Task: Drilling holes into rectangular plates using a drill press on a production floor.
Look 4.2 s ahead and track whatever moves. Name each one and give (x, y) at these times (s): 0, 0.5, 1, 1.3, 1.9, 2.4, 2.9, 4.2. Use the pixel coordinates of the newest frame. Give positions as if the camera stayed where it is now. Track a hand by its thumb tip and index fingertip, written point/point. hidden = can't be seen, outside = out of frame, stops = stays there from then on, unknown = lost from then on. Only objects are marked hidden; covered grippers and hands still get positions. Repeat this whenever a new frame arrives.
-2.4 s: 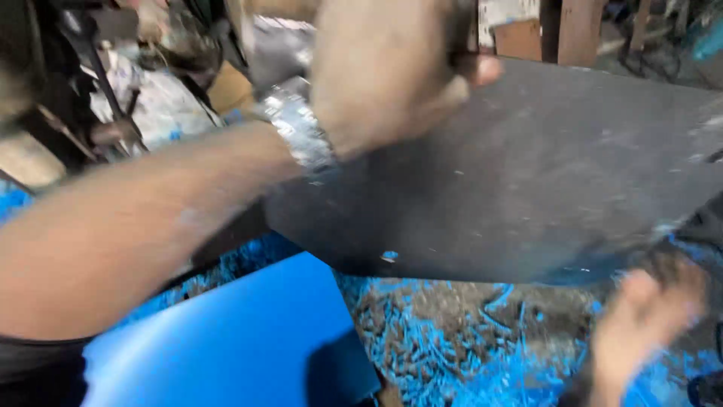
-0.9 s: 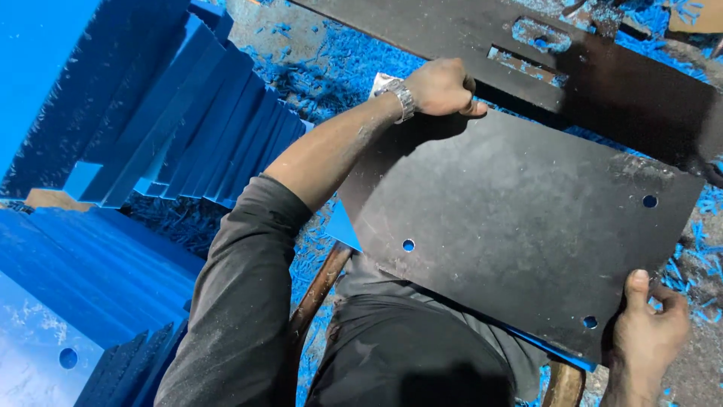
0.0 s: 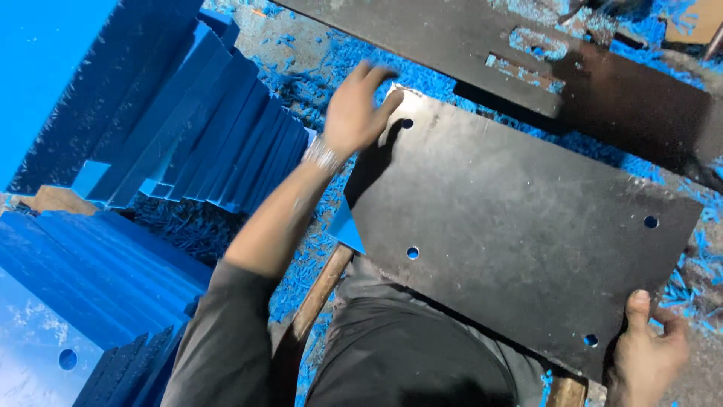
dark metal template plate with holes: (520, 226) (511, 224) (506, 233) (503, 234) (504, 231) (489, 230) (483, 232) (399, 185)
blue plastic plate: (345, 230) (340, 234) (347, 245) (348, 245) (356, 244) (337, 245) (330, 245) (287, 263)
left hand: (406, 99)/(396, 79) (367, 162)/(361, 134) (370, 167)/(362, 137) (371, 168)/(362, 139) (377, 170)/(365, 139) (368, 165)/(353, 165) (358, 170)/(355, 171) (263, 177)/(272, 184)
right hand: (640, 300)/(650, 321) (624, 304)/(636, 310) (625, 306)/(642, 304) (616, 311)/(638, 309) (630, 302)/(653, 304) outside (612, 301)/(603, 296) (561, 237)/(544, 244)

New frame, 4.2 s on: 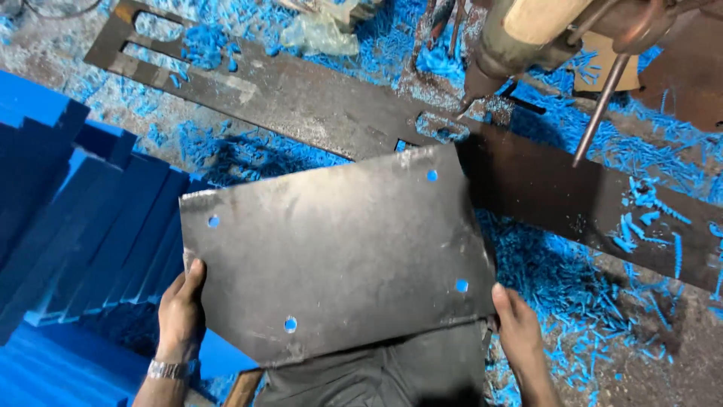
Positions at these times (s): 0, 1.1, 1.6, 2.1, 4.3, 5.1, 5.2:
dark metal template plate with holes: (339, 258) (370, 214) (396, 210) (377, 210) (379, 221) stops
blue plastic plate: (224, 357) (264, 315) (277, 313) (291, 311) (236, 282) stops
drill press feed handle: (600, 107) (600, 107) (600, 107) (600, 107) (706, 103) (651, 143) (651, 142)
left hand: (193, 268)/(207, 268) (303, 176)/(283, 149) unknown
right hand: (498, 294)/(486, 299) (471, 267)/(530, 244) (466, 274)/(519, 239) (460, 275)/(516, 242) outside/(709, 197) (629, 207)/(645, 202) (625, 209)/(644, 203)

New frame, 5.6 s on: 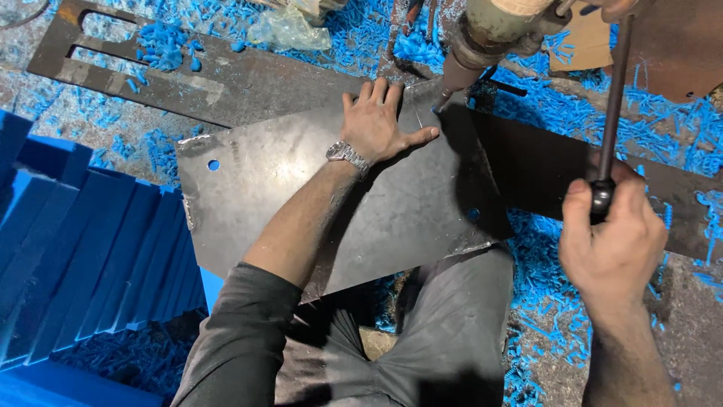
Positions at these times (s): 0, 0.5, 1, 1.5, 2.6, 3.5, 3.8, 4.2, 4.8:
drill press feed handle: (613, 113) (603, 112) (601, 111) (594, 107) (579, 101) (570, 87) (570, 80) (569, 71) (565, 59)
right hand: (581, 186)/(603, 167) (562, 183)/(586, 160) (560, 184)/(585, 158) (552, 179)/(577, 158) (528, 166)/(553, 158) (523, 140)/(544, 138) (519, 130)/(544, 130) (518, 109)/(544, 109) (522, 78)/(562, 72)

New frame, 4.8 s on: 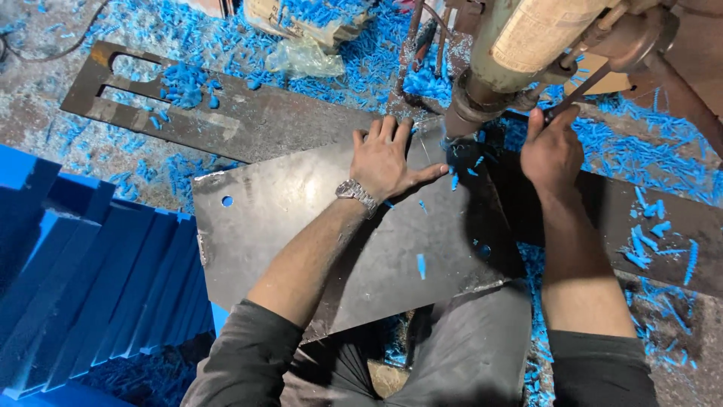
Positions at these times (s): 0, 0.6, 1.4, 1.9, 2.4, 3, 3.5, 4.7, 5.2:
dark metal template plate with holes: (368, 246) (369, 245) (372, 244) (372, 243) (372, 244) (372, 242) (378, 255) (344, 271) (354, 296)
blue plastic plate: (219, 317) (219, 314) (225, 314) (223, 316) (224, 316) (225, 323) (236, 315) (201, 190) (241, 182)
drill press feed handle: (578, 93) (583, 74) (587, 63) (584, 73) (580, 99) (624, 157) stops
left hand: (443, 169)/(407, 123) (442, 168)/(408, 120) (444, 167)/(406, 121) (446, 165)/(405, 118) (445, 164)/(404, 117) (452, 185)/(417, 131) (548, 356)/(548, 314) (246, 290)/(230, 254) (258, 285)/(233, 260)
right hand: (534, 113)/(575, 107) (545, 93)/(587, 73) (580, 60)/(563, 66) (579, 47)/(565, 53) (535, 135)/(557, 145) outside/(699, 113) (579, 303)/(570, 312) (455, 354)/(487, 314) outside/(471, 388)

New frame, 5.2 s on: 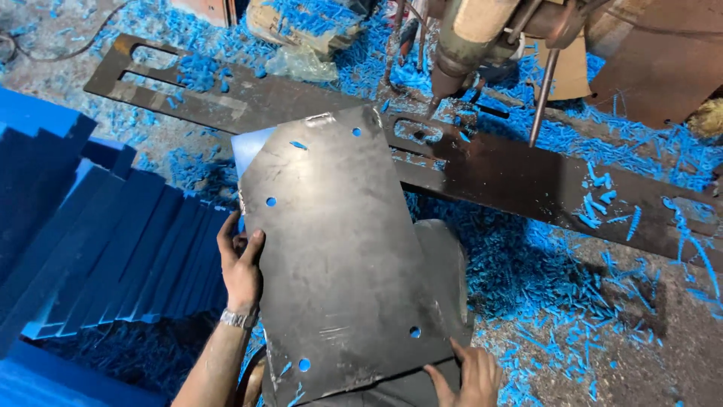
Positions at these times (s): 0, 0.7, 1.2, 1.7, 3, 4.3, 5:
dark metal template plate with holes: (345, 254) (388, 237) (389, 232) (385, 238) (389, 245) (386, 258) (390, 252)
blue plastic plate: (249, 147) (331, 115) (331, 112) (320, 122) (321, 126) (311, 147) (318, 134)
left hand: (259, 237)/(238, 216) (315, 196)/(306, 187) (318, 193)/(307, 184) (324, 199)/(299, 185) (433, 153)/(408, 105) (423, 181)/(405, 127) (431, 164)/(410, 113)
right hand: (425, 366)/(451, 343) (441, 377)/(473, 359) (443, 373)/(476, 354) (453, 387)/(481, 361) (458, 386)/(489, 367) unknown

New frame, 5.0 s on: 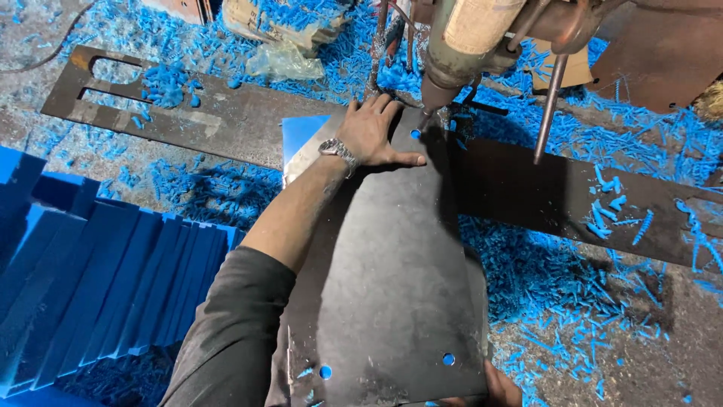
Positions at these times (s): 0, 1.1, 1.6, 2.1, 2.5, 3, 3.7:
dark metal template plate with holes: (382, 254) (386, 251) (386, 251) (384, 252) (383, 254) (385, 257) (366, 254)
blue plastic plate: (298, 131) (300, 127) (299, 128) (299, 129) (298, 131) (286, 145) (247, 162)
left hand: (422, 162)/(397, 105) (430, 159)/(403, 96) (429, 158)/(402, 97) (427, 160)/(399, 99) (425, 162)/(396, 101) (414, 163)/(376, 107) (356, 168)/(323, 124)
right hand: (445, 396)/(486, 361) (503, 361)/(494, 357) (505, 356)/(489, 357) (498, 361)/(485, 354) (484, 374)/(486, 351) (513, 353)/(500, 348) (461, 379)/(493, 327)

